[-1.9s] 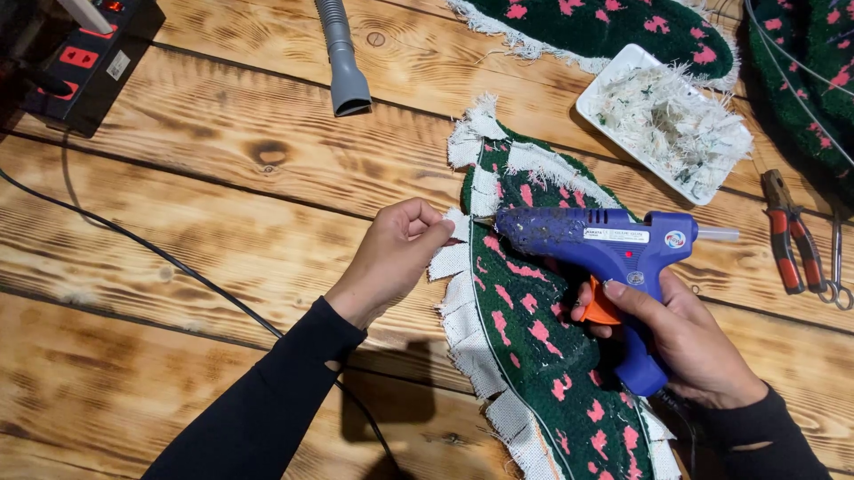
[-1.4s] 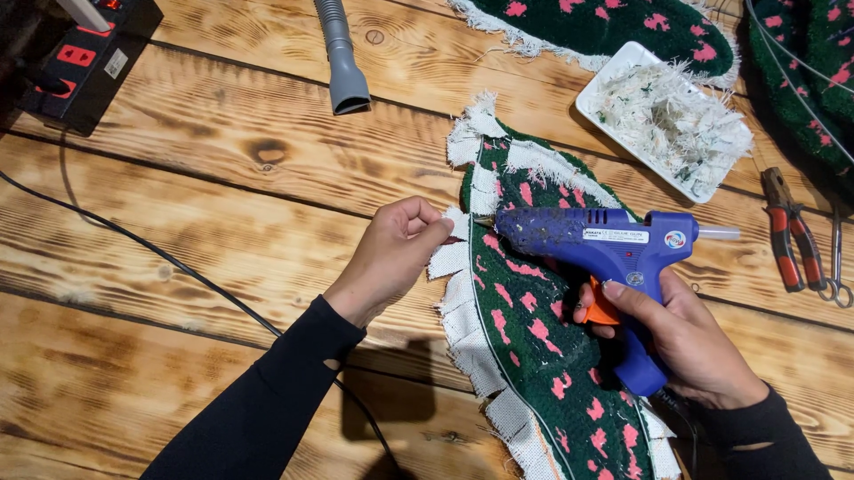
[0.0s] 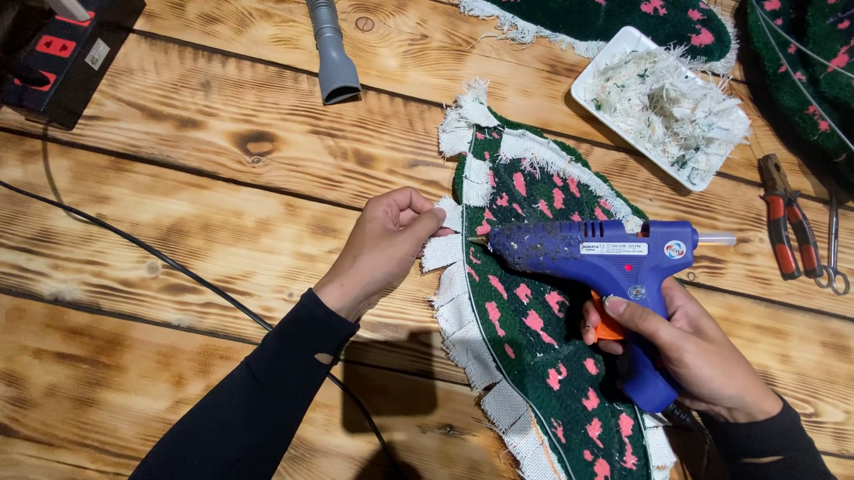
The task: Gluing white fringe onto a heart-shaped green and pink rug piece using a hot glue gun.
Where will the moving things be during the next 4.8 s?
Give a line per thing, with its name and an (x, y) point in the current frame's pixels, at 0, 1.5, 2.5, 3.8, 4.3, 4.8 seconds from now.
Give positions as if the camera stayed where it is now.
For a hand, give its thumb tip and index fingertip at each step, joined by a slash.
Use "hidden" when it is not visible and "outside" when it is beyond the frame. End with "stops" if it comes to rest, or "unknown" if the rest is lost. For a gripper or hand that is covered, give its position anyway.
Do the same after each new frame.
blue hot glue gun: (614, 269) (611, 282) (619, 292) (600, 314) stops
left hand: (442, 214)/(437, 221) (442, 212)/(436, 219) (440, 211)/(435, 218) (452, 217)/(449, 224) (444, 206)/(447, 203) (457, 223)/(452, 208)
right hand: (609, 303)/(601, 303) (608, 316)/(600, 314) (620, 327)/(597, 313) (479, 208)/(485, 213) (480, 210)/(475, 209) (481, 220)/(480, 213)

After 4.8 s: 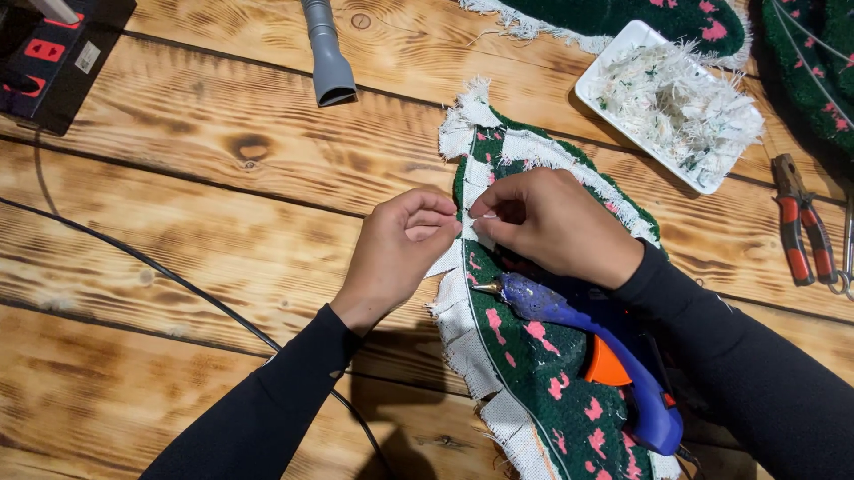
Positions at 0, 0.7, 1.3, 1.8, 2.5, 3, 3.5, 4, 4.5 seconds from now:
left hand: (457, 228)/(453, 212) (450, 235)/(449, 223) (449, 241)/(447, 226) (453, 247)/(433, 227) (441, 245)/(420, 230) (448, 248)/(430, 236) (448, 244)/(429, 236) (445, 241)/(428, 236) (451, 288)/(430, 263)
right hand: (481, 227)/(482, 218) (505, 244)/(473, 225) (517, 253)/(471, 230) (485, 250)/(457, 234) (514, 266)/(474, 251) (522, 259)/(477, 237) (528, 268)/(465, 249) (527, 271)/(464, 252) (530, 262)/(506, 247)

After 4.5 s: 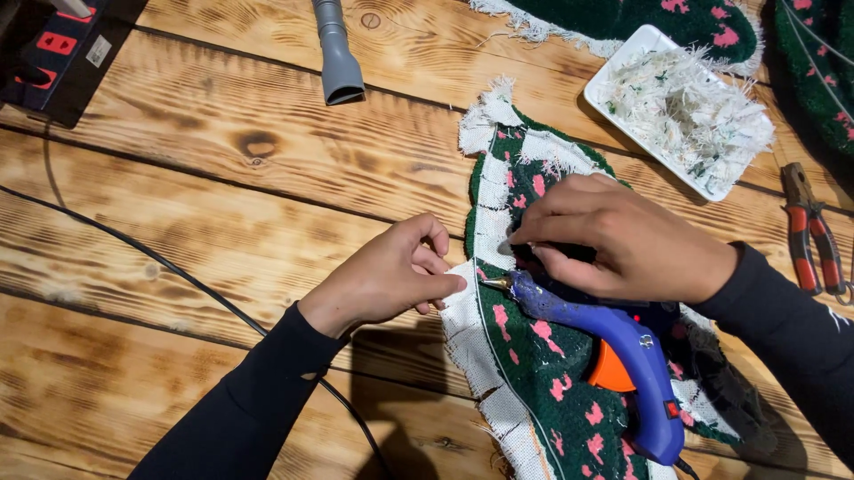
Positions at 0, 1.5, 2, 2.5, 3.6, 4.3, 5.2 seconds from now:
blue hot glue gun: (612, 329) (650, 321) (644, 304) (637, 299) (640, 306) (642, 314) (642, 321)
green and pink rug piece with white fringe: (556, 297) (570, 314) (568, 311) stops
right hand: (542, 260)/(518, 244) (682, 358)/(657, 337) (665, 339)/(628, 316) (655, 331)/(625, 310) (659, 336)/(632, 319) (661, 348)/(636, 319) (663, 359)/(645, 334)

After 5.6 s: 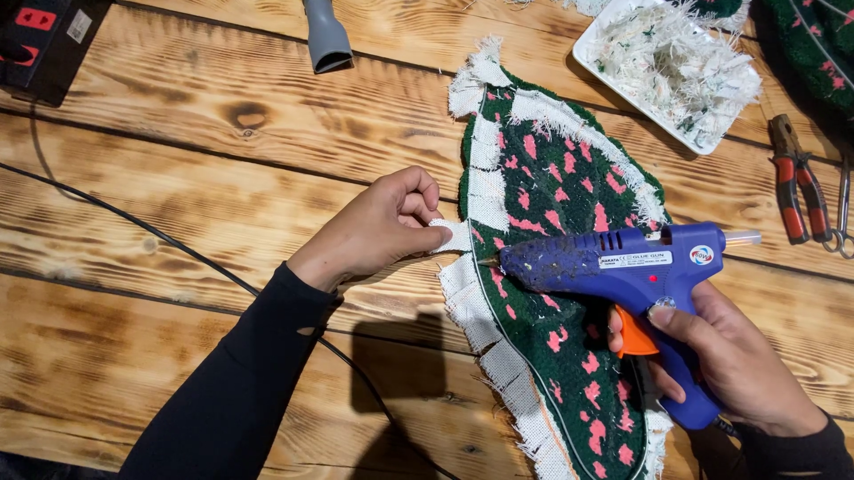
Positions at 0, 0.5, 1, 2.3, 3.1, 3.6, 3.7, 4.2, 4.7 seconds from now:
blue hot glue gun: (638, 279) (638, 283) (642, 286) (644, 305) (628, 294) (618, 311) stops
left hand: (448, 240)/(430, 216) (448, 237)/(428, 216) (447, 237)/(429, 214) (445, 233)/(427, 213) (446, 231)/(428, 211) (465, 227)/(444, 212) (464, 218)/(442, 211) (459, 225)/(437, 208) (463, 232)/(436, 207)
right hand: (658, 314)/(637, 293) (659, 318)/(641, 293) (662, 321)/(642, 296) (671, 327)/(646, 300) (665, 310)/(680, 275) (456, 254)/(470, 213) (462, 236)/(468, 220) (492, 239)/(484, 228) (501, 247)/(482, 232)

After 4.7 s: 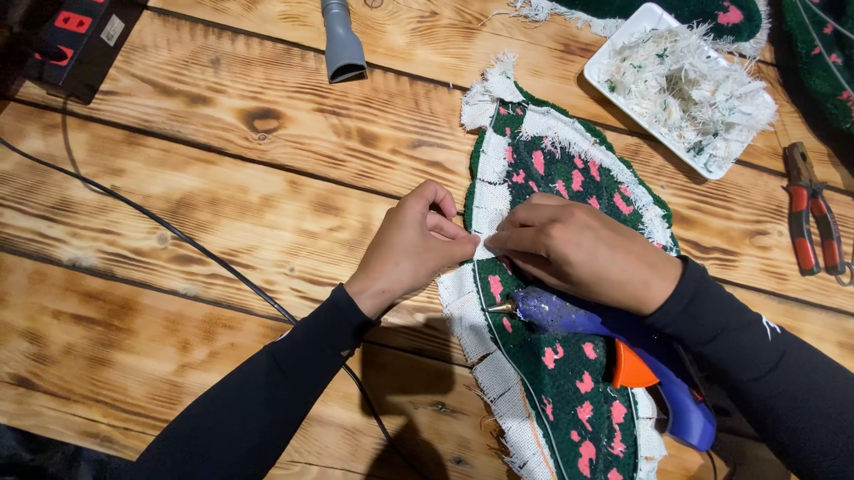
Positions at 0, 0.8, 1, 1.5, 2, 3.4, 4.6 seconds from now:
left hand: (475, 246)/(450, 220) (461, 240)/(443, 223) (459, 239)/(442, 225) (451, 258)/(449, 249) (460, 240)/(457, 256) (461, 229)/(465, 227) (459, 233)/(462, 233)
right hand: (511, 262)/(492, 247) (532, 269)/(483, 242) (528, 274)/(477, 250) (534, 276)/(481, 254) (549, 270)/(487, 246) (512, 253)/(480, 239) (526, 255)/(472, 242)

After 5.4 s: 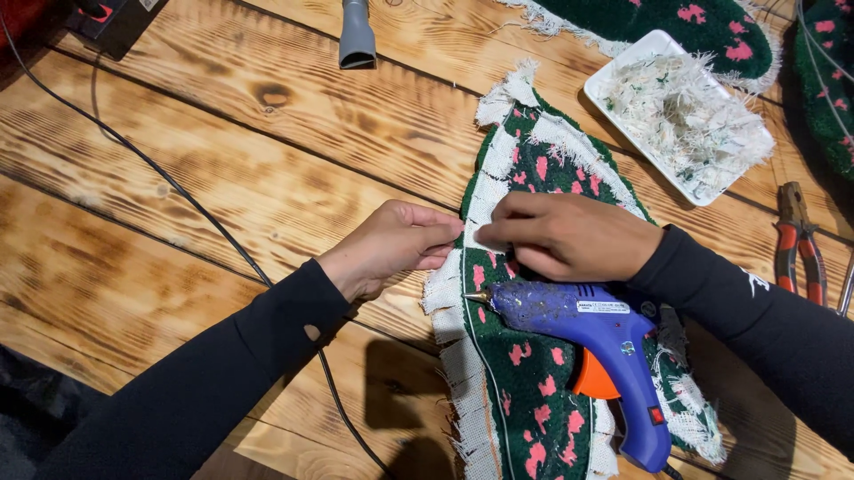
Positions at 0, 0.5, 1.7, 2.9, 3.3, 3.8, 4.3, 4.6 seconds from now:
left hand: (457, 230)/(465, 233) (454, 257)/(454, 232) (457, 244)/(444, 228) (460, 248)/(437, 230) (461, 248)/(438, 231) (456, 244)/(442, 233) (458, 244)/(452, 234) (460, 227)/(453, 214)
right hand: (521, 261)/(476, 244) (501, 234)/(485, 224) (507, 266)/(470, 256) (516, 277)/(460, 258) (521, 274)/(467, 256) (520, 275)/(466, 256) (527, 273)/(472, 255) (548, 245)/(499, 221)

